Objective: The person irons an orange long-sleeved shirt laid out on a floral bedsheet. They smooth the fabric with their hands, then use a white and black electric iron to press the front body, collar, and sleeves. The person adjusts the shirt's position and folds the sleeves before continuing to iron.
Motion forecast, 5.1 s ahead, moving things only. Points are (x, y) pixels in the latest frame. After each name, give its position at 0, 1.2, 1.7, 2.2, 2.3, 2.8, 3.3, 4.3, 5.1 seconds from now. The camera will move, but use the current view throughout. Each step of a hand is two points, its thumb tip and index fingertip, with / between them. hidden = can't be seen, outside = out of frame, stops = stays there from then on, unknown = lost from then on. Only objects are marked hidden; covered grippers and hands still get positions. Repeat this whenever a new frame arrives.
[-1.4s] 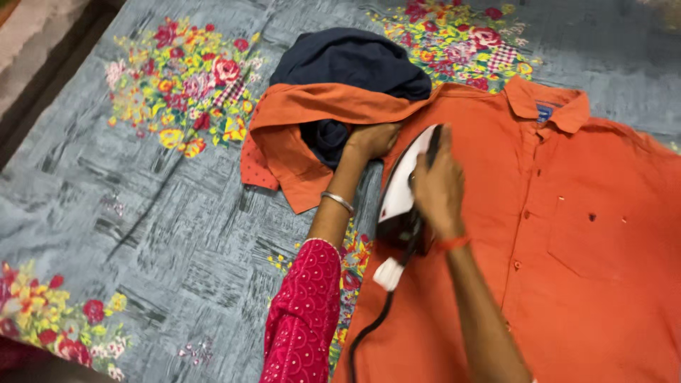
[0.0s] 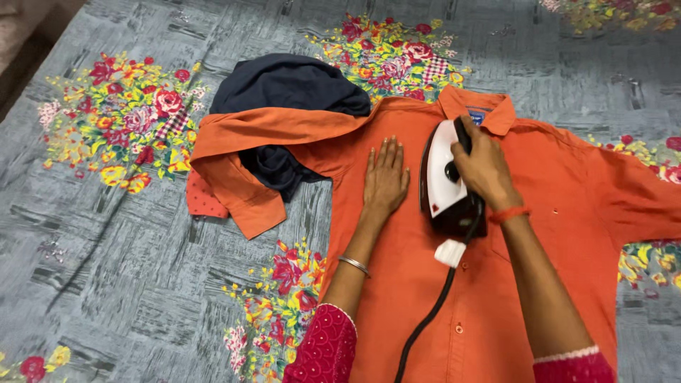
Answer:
white and black electric iron: (451, 179) (439, 186) (427, 198) (420, 184) (421, 186) (413, 180) (409, 195) (584, 181) (595, 225)
left hand: (407, 169)/(398, 143) (385, 159)/(385, 135) (378, 150)/(377, 129) (372, 136)/(370, 123) (371, 136)/(369, 122) (376, 138)/(365, 116) (370, 139)/(363, 123) (511, 208)/(505, 176) (513, 206)/(509, 175)
right hand: (456, 145)/(466, 115) (438, 150)/(448, 116) (427, 166)/(435, 134) (418, 154)/(422, 123) (417, 156)/(421, 125) (409, 149)/(413, 118) (403, 168)/(411, 131) (605, 153)/(623, 122) (605, 192)/(628, 152)

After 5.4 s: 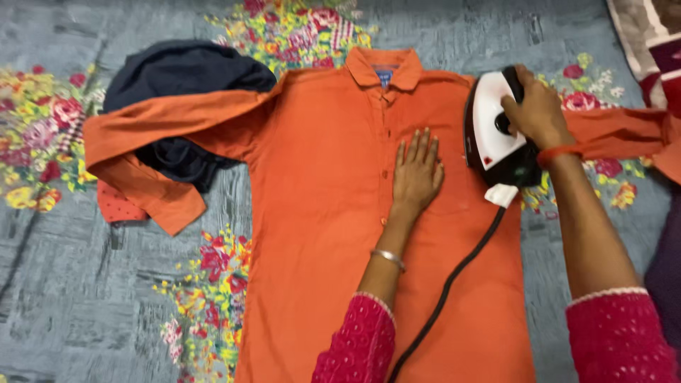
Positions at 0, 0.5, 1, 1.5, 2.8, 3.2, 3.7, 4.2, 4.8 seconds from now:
white and black electric iron: (500, 128) (475, 150) (465, 164) (449, 139) (437, 163) (431, 138) (446, 161) (457, 170) (474, 166)
left hand: (440, 168)/(433, 140) (407, 158)/(404, 126) (411, 159)/(405, 127) (404, 154)/(397, 122) (394, 152)/(393, 124) stops
right hand: (507, 103)/(522, 66) (474, 122)/(484, 87) (463, 131)/(472, 95) (448, 105)/(456, 70) (435, 135)/(444, 98) (428, 112)/(436, 76) (446, 133)/(456, 97) (457, 140)/(469, 104) (475, 137)/(489, 100)

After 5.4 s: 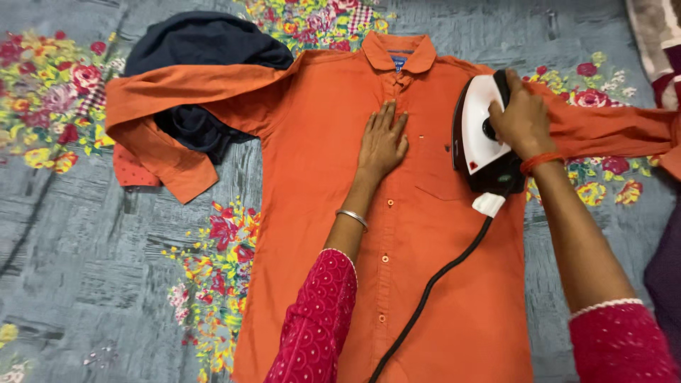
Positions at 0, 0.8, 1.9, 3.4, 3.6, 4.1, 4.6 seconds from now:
white and black electric iron: (487, 134) (513, 198) (512, 248) (505, 241) (510, 275) (504, 253) (509, 241)
left hand: (405, 136)/(405, 111) (446, 224)/(439, 193) (442, 222)/(436, 192) stops
right hand: (497, 106)/(515, 71) (521, 171)/(544, 133) (514, 216)/(537, 178) (513, 217)/(534, 172) (517, 253)/(536, 205) (512, 233)/(535, 188) (523, 221)/(546, 181)

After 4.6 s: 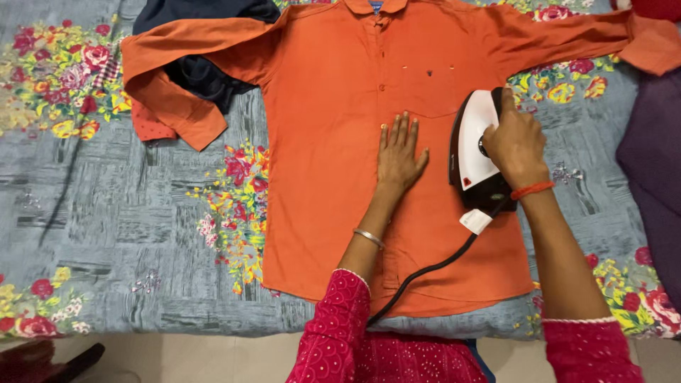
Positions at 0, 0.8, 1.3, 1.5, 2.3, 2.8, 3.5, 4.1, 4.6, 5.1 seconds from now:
white and black electric iron: (483, 150) (486, 174) (449, 204) (423, 187) (419, 163) (411, 197) (327, 190) (282, 205) (266, 208) (280, 263)
left hand: (427, 150)/(413, 118) (410, 160)/(404, 132) (372, 192)/(364, 162) (370, 191)/(362, 163) (368, 192)/(360, 163) (324, 185)/(316, 163) (282, 244)/(274, 248) (257, 247)/(268, 259) (246, 245)/(265, 257) (231, 248)/(251, 253)
right hand: (494, 128)/(512, 88) (498, 146)/(518, 104) (450, 179)/(465, 136) (424, 163)/(441, 120) (425, 144)/(438, 99) (420, 180)/(434, 130) (329, 171)/(333, 123) (280, 180)/(296, 137) (261, 179)/(275, 138) (272, 242)/(279, 193)

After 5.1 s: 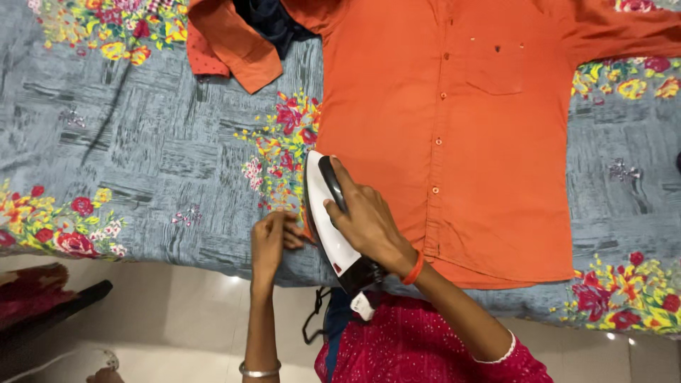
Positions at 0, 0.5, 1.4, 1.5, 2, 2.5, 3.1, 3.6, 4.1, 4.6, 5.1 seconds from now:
white and black electric iron: (338, 221) (266, 139) (250, 146) stops
orange long-sleeved shirt: (443, 98) (443, 98) (443, 98) (443, 98) (443, 98) (443, 98) (491, 71) (469, 87) (456, 97) (458, 95) (451, 91)
left hand: (277, 208)/(294, 217) (286, 183)/(279, 159) (368, 169)/(360, 146) (394, 168)/(386, 144) (521, 148)/(522, 119) (565, 88)/(574, 62) (574, 70)/(582, 61) (575, 70)/(577, 67) (577, 73)/(575, 70) (567, 77)/(576, 70) (542, 79)/(557, 70)
right hand: (329, 201)/(341, 154) (297, 130)/(308, 110) (379, 130)/(384, 108) (409, 132)/(414, 112) (586, 143)/(598, 125) outside outside outside outside outside outside

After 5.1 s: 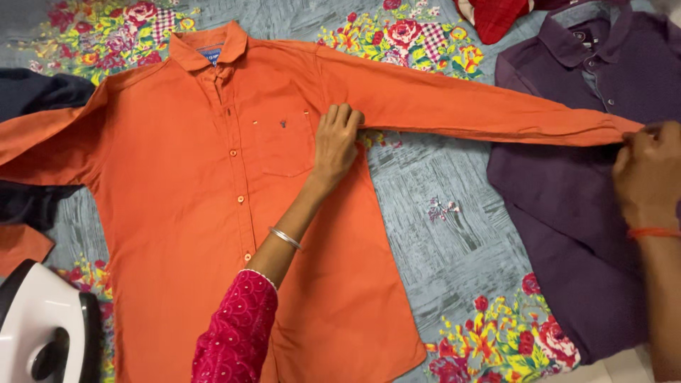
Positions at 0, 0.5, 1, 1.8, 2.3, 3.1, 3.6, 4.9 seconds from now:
white and black electric iron: (43, 335) (43, 335) (43, 335) (43, 335) (43, 335) (22, 354) outside (355, 155)
orange long-sleeved shirt: (240, 199) (228, 208) stops
left hand: (350, 133)/(357, 123) (323, 162)/(329, 157) (322, 175)/(326, 166) (333, 132)/(328, 100) (312, 196)/(305, 159) (102, 355)/(61, 347) outside (315, 197)/(302, 168)
right hand: (634, 157)/(632, 149) (607, 216)/(607, 211) (559, 216)/(565, 209) (502, 183)/(529, 151) (401, 195)/(416, 163) (104, 353)/(93, 327) outside/(77, 370) (341, 127)/(352, 98)

